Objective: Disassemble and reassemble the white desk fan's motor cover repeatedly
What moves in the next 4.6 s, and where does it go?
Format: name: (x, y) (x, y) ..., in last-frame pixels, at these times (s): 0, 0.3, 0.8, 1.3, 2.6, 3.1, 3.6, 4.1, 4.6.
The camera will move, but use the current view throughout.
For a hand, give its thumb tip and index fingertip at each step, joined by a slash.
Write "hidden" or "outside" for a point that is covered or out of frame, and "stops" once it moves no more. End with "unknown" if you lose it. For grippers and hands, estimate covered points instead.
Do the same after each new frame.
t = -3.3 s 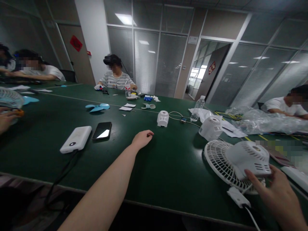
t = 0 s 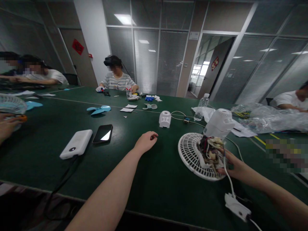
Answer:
white fan grille with motor and cord: (203, 155) (175, 145) (171, 142) (171, 141) (176, 144) stops
white vented motor cover: (165, 119) (165, 119) (165, 119) hidden (186, 126) (178, 126) (176, 130) stops
left hand: (156, 138)/(158, 136) (160, 136)/(161, 130) (161, 135)/(160, 128) (162, 136)/(161, 128) (168, 135)/(168, 121) (169, 136)/(169, 123) (168, 135)/(167, 124) (169, 137)/(165, 123) (169, 138)/(166, 123)
right hand: (217, 166)/(215, 147) (185, 155)/(186, 135) (181, 130)/(178, 124) unknown

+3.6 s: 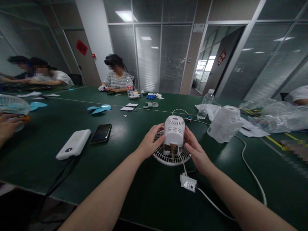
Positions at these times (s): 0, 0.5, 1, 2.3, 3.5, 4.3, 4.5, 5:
left hand: (165, 136)/(165, 124) (166, 138)/(163, 122) (166, 139)/(163, 122) (168, 142)/(164, 122) (171, 152)/(166, 124) (171, 151)/(166, 124) (170, 153)/(167, 124) (169, 154)/(166, 123)
right hand: (185, 143)/(185, 127) (184, 144)/(185, 127) (183, 147)/(186, 128) (183, 147)/(185, 129) (181, 148)/(184, 129) (176, 155)/(184, 128) (177, 154)/(181, 131) (178, 151)/(179, 133)

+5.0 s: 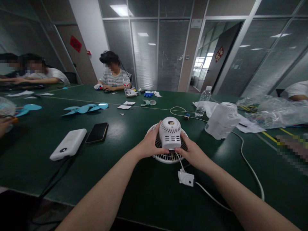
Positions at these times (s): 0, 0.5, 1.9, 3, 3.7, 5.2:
white vented motor cover: (170, 132) (170, 132) (170, 133) (171, 132) (177, 131) (174, 132)
left hand: (166, 151)/(163, 121) (167, 150)/(163, 120) (166, 152)/(163, 121) (165, 149)/(163, 121) (164, 139)/(163, 125) (166, 142)/(163, 130)
right hand: (175, 148)/(176, 130) (176, 147)/(178, 129) (177, 147)/(177, 130) (178, 144)/(182, 126) (180, 143)/(186, 127) (182, 146)/(182, 128)

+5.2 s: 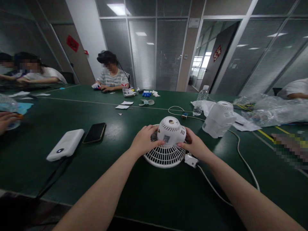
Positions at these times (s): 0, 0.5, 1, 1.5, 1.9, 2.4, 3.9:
white fan grille with motor and cord: (165, 147) (164, 147) (164, 147) (164, 147) (165, 146) (165, 142) (168, 141)
right hand: (179, 144)/(179, 127) (185, 144)/(179, 127) (181, 144)/(179, 128) (181, 144)/(179, 128) (180, 145)/(180, 131) (177, 144)/(181, 132) (183, 145)/(176, 140)

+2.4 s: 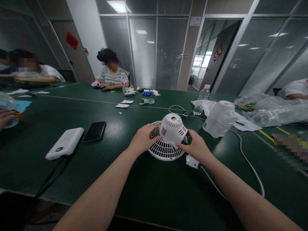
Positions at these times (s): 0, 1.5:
right hand: (177, 143)/(182, 131) (184, 144)/(177, 140)

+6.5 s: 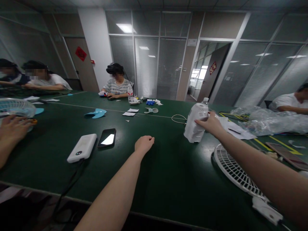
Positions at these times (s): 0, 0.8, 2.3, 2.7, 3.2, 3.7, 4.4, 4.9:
white fan grille with motor and cord: (241, 171) (241, 171) (205, 164) (175, 159) (170, 154) (169, 148) stops
white vented motor cover: (196, 120) (177, 118) (173, 115) stops
white vented motor cover: (199, 112) (179, 111) (174, 109) stops
nested stack of white motor covers: (193, 132) (175, 129) (172, 125) stops
left hand: (154, 138)/(153, 144) (154, 138)/(153, 144) (157, 139)/(156, 144) (158, 138)/(158, 142) (155, 134)/(156, 137) stops
right hand: (196, 120)/(207, 112) (175, 117)/(185, 114) (219, 174)/(218, 162) (183, 168)/(184, 156) (176, 160)/(180, 148) (173, 156)/(177, 143) (174, 111)/(180, 100) (173, 112)/(181, 100)

